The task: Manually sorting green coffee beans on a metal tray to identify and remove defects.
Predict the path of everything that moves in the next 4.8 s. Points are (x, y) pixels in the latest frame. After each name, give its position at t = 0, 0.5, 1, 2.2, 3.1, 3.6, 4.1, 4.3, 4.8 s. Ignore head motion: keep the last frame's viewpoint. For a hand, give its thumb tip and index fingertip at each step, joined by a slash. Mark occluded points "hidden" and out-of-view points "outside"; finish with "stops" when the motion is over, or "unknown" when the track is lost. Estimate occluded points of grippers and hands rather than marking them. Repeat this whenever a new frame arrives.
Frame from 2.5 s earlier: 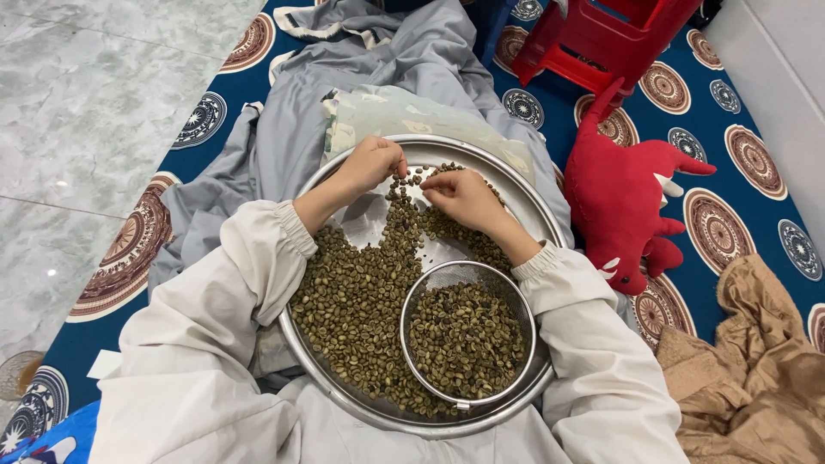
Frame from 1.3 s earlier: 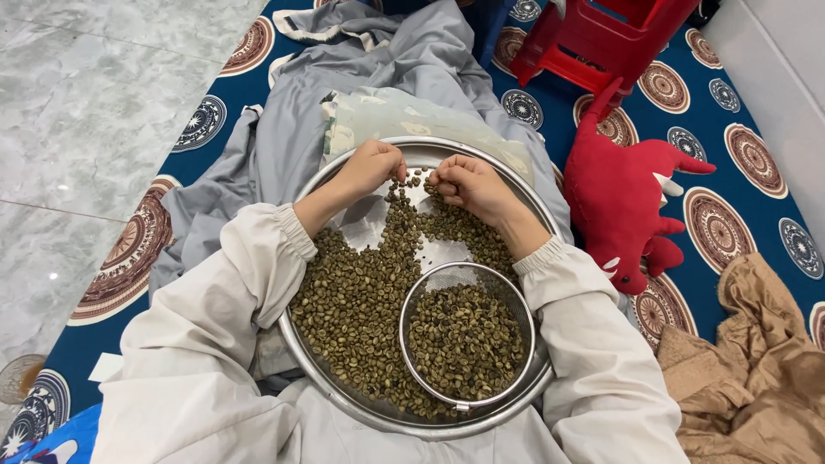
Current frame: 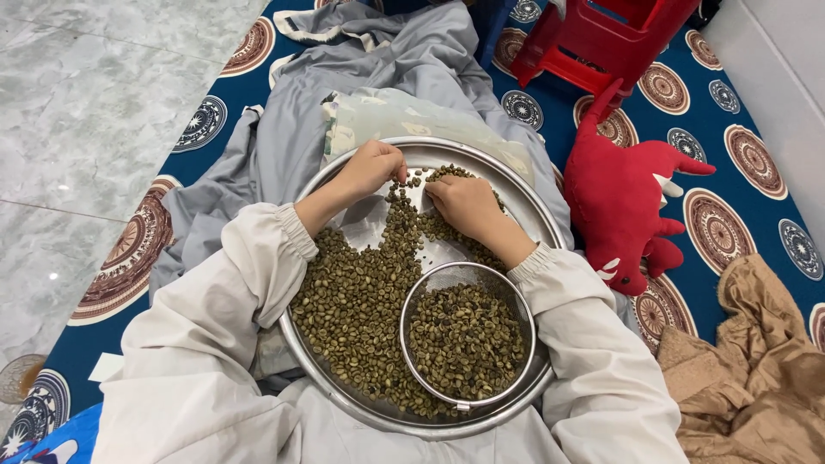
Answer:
left hand: (401, 166)/(410, 180) (402, 166)/(413, 175) (401, 167)/(410, 166) (384, 182)/(375, 191) (400, 187)/(397, 183) (403, 189)/(402, 186) (403, 179)/(400, 177) (397, 146)/(398, 162) (401, 164)/(394, 175)
right hand: (432, 190)/(428, 187) (435, 169)/(431, 173) (419, 194)/(411, 189) (424, 194)/(410, 191) (414, 189)/(408, 182) (417, 191)/(411, 183) (418, 185)/(416, 180) (427, 170)/(423, 170) (421, 189)/(410, 181)

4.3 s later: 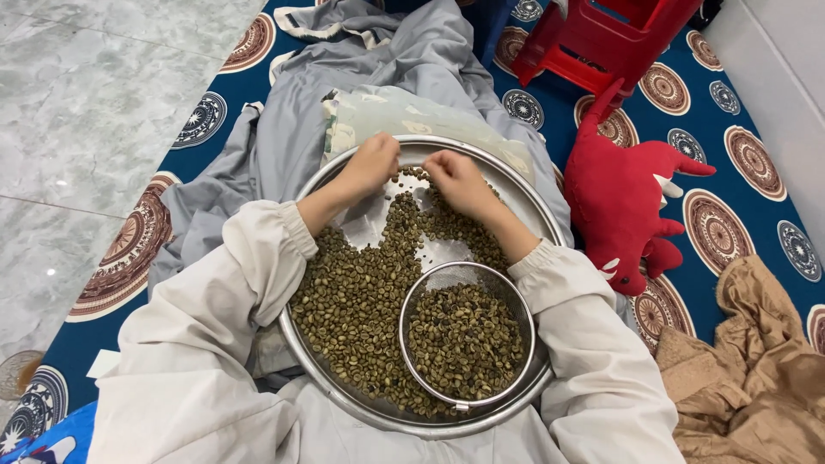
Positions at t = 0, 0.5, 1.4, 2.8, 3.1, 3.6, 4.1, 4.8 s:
left hand: (397, 143)/(399, 159) (402, 161)/(394, 173) (401, 192)/(406, 193) (383, 144)/(384, 149) (387, 146)/(394, 161) (400, 141)/(414, 156) (400, 148)/(417, 152) (394, 149)/(415, 152)
right hand: (428, 168)/(424, 168) (421, 186)/(411, 178) (446, 170)/(440, 167) (425, 206)/(418, 200) (417, 202)/(410, 196) (416, 199)/(411, 195) (438, 164)/(434, 167) (425, 186)/(414, 184)

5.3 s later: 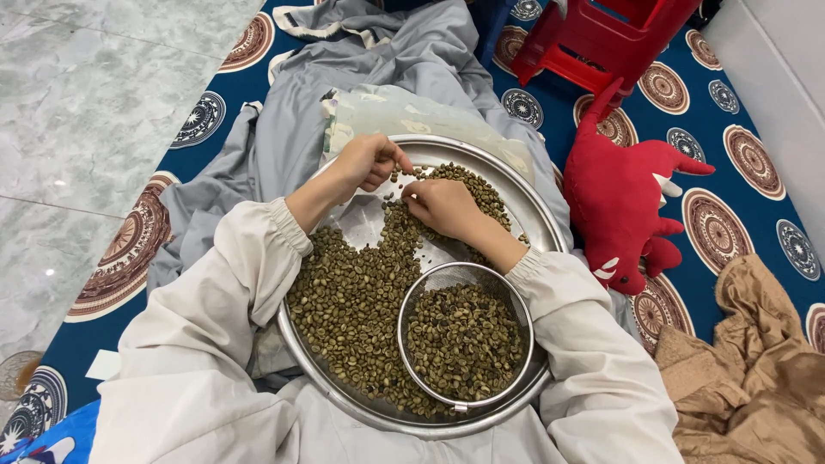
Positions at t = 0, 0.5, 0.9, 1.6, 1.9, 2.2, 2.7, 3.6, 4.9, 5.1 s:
left hand: (389, 154)/(409, 169) (383, 156)/(397, 165) (378, 195)/(381, 193) (386, 197)/(384, 192) (381, 187)/(376, 185) (381, 184)/(379, 183) (385, 204)/(387, 201) (392, 175)/(385, 172) (390, 191)/(391, 189) (391, 191)/(391, 190)
right hand: (412, 199)/(408, 196) (428, 170)/(417, 175) (404, 194)/(396, 189) (403, 192)/(398, 188) (421, 164)/(415, 164) (445, 148)/(444, 148) (408, 208)/(402, 202) (433, 163)/(427, 164) (422, 204)/(426, 198) (423, 199)/(420, 196)

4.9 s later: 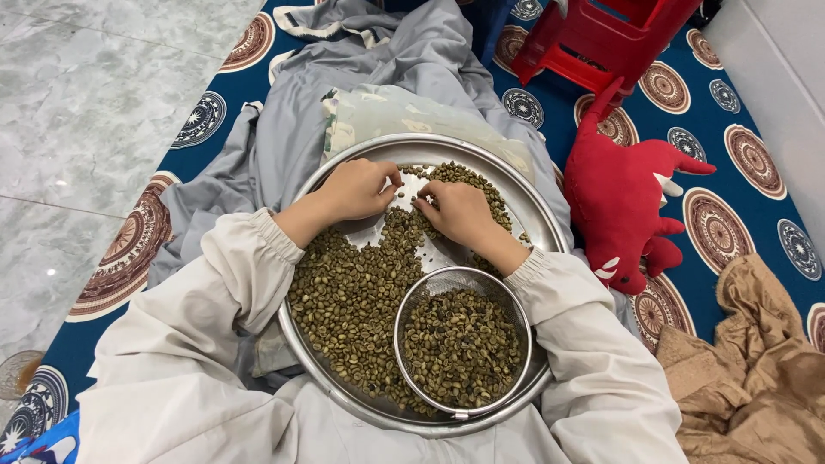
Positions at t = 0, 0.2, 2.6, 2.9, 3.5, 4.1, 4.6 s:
small heap of green coffee beans: (402, 229) (402, 229) (402, 229) (402, 229) (402, 229) (404, 232) (410, 184)
right hand: (422, 203)/(425, 196) (423, 197)/(420, 194) (433, 192)/(415, 191) (414, 195)/(404, 194) (424, 186)/(419, 192) (410, 251)/(414, 226) (432, 181)/(429, 176)

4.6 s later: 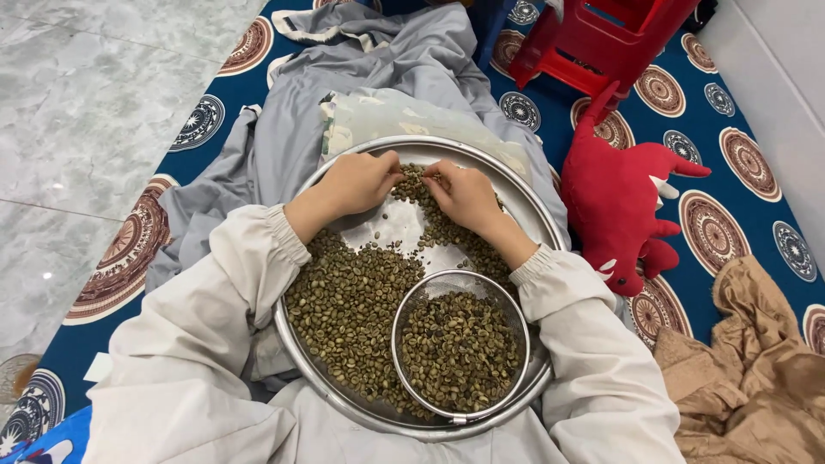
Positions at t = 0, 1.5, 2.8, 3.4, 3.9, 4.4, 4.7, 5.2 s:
left hand: (399, 177)/(391, 170) (400, 196)/(402, 192) (397, 199)/(402, 198) (401, 205)/(402, 202) (403, 203)/(401, 198) (399, 195)/(395, 193) (399, 196)/(400, 192) (408, 200)/(408, 194)
right hand: (432, 182)/(428, 176) (424, 202)/(421, 193) (427, 206)/(423, 201) (425, 207)/(418, 199) (420, 203)/(425, 205) (425, 208)/(424, 205) (465, 315)/(447, 325) (449, 218)/(435, 209)

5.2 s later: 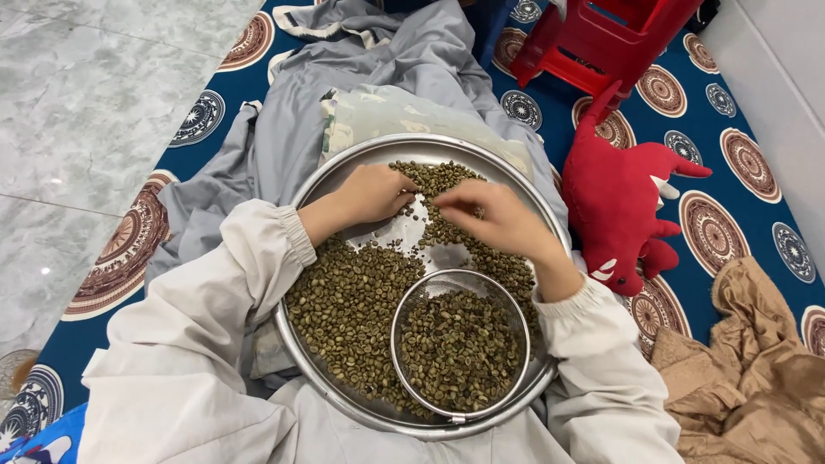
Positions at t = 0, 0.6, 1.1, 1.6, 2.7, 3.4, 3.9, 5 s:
left hand: (407, 197)/(407, 191) (410, 192)/(409, 184) (460, 350)/(483, 360) (435, 238)/(459, 244) (414, 194)/(412, 189) (433, 335)/(440, 332) (403, 184)/(404, 184) (400, 176)/(393, 182)
right hand: (447, 214)/(434, 205) (438, 184)/(437, 182) (429, 188)/(426, 186) (431, 196)/(428, 194) (427, 197)/(430, 192) (466, 340)/(472, 340) (462, 214)/(447, 209) (456, 184)/(441, 178)

